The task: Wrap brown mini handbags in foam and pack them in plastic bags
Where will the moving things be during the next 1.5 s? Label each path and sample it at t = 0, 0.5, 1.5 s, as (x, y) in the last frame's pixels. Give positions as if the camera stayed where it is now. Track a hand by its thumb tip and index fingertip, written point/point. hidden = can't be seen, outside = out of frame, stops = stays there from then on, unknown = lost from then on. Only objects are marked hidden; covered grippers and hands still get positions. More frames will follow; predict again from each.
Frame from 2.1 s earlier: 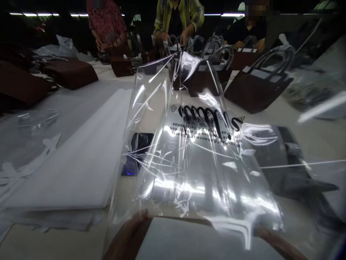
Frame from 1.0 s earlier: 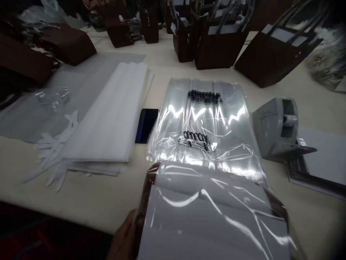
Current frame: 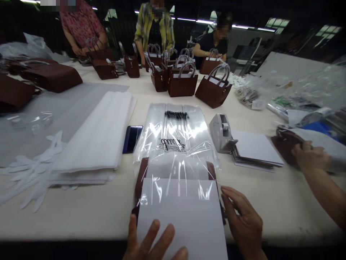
clear printed plastic bag: (178, 181) (182, 183) (180, 190)
white cardboard sheet: (182, 220) (181, 196) (182, 203)
left hand: (170, 253)/(177, 247) (166, 223)/(166, 218) (133, 237)/(135, 232)
right hand: (225, 200)/(223, 194) (227, 220)/(223, 212) (224, 223)/(223, 214)

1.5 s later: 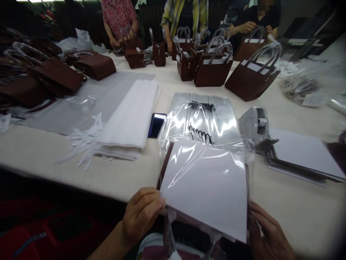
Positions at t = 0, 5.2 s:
right hand: (251, 220)/(250, 212) (265, 55)/(267, 57)

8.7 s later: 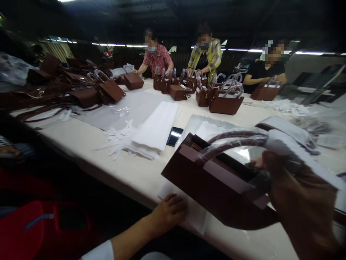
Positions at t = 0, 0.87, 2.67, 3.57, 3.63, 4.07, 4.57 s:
brown mini handbag: (222, 184) (182, 183) (219, 188) (219, 188) (219, 188) (207, 189) (208, 189)
white foam wrapping sheet: (189, 209) (190, 217) (222, 102) (222, 114) (222, 121) (214, 145) (209, 156)
left hand: (184, 218)/(187, 214) (181, 215)/(186, 212) (225, 100)/(212, 89) (196, 117)/(197, 108) (188, 135)/(191, 127) (198, 168)/(195, 149) (198, 161)/(200, 150)
right hand: (263, 162)/(263, 159) (216, 157)/(219, 159) (227, 107)/(220, 103) (227, 113)/(222, 111) (229, 121)/(223, 121) (227, 144)/(216, 147) (212, 147)/(207, 152)

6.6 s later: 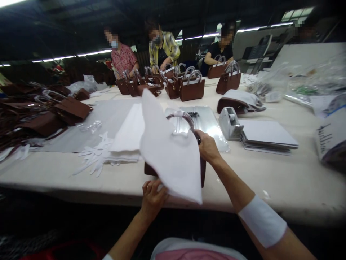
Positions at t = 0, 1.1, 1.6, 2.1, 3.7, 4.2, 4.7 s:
brown mini handbag: (176, 155) (181, 152) (187, 153) (184, 156) hidden hidden (179, 157)
white foam wrapping sheet: (170, 152) (189, 117) (195, 142) (187, 150) hidden hidden (182, 154)
piece of clear tape: hidden hidden hidden hidden hidden (240, 130) (231, 130)
left hand: (166, 188)/(166, 184) (189, 114)/(186, 104) (213, 154)/(209, 157) (202, 169)/(205, 163) unknown
right hand: (190, 141)/(190, 133) (199, 168)/(197, 160) (200, 167)/(200, 164) (209, 171)/(208, 168) (238, 116)/(238, 119) (240, 130)/(240, 132) (232, 129)/(232, 133)

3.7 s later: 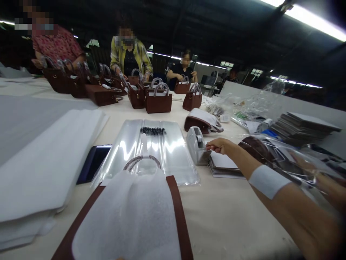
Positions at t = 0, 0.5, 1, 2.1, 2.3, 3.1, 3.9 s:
brown mini handbag: hidden hidden (121, 248) (123, 245) (126, 246) outside outside
white foam wrapping sheet: hidden hidden (128, 237) (131, 230) (134, 230) (121, 252) outside
piece of clear tape: hidden (209, 158) (202, 162) outside outside hidden hidden
right hand: (206, 141)/(206, 143) (210, 157)/(210, 160) (203, 161)/(204, 165) outside outside outside outside

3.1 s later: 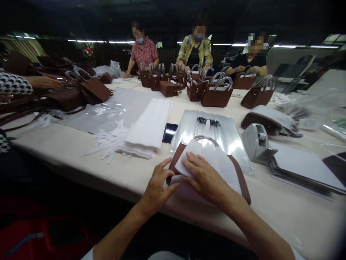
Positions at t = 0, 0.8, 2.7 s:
white foam wrapping sheet: (211, 166) (205, 171) hidden
left hand: (176, 182)/(174, 179) (176, 166)/(178, 164) unknown
right hand: (186, 177)/(182, 160) (188, 184)/(173, 172) (268, 150)/(266, 153)

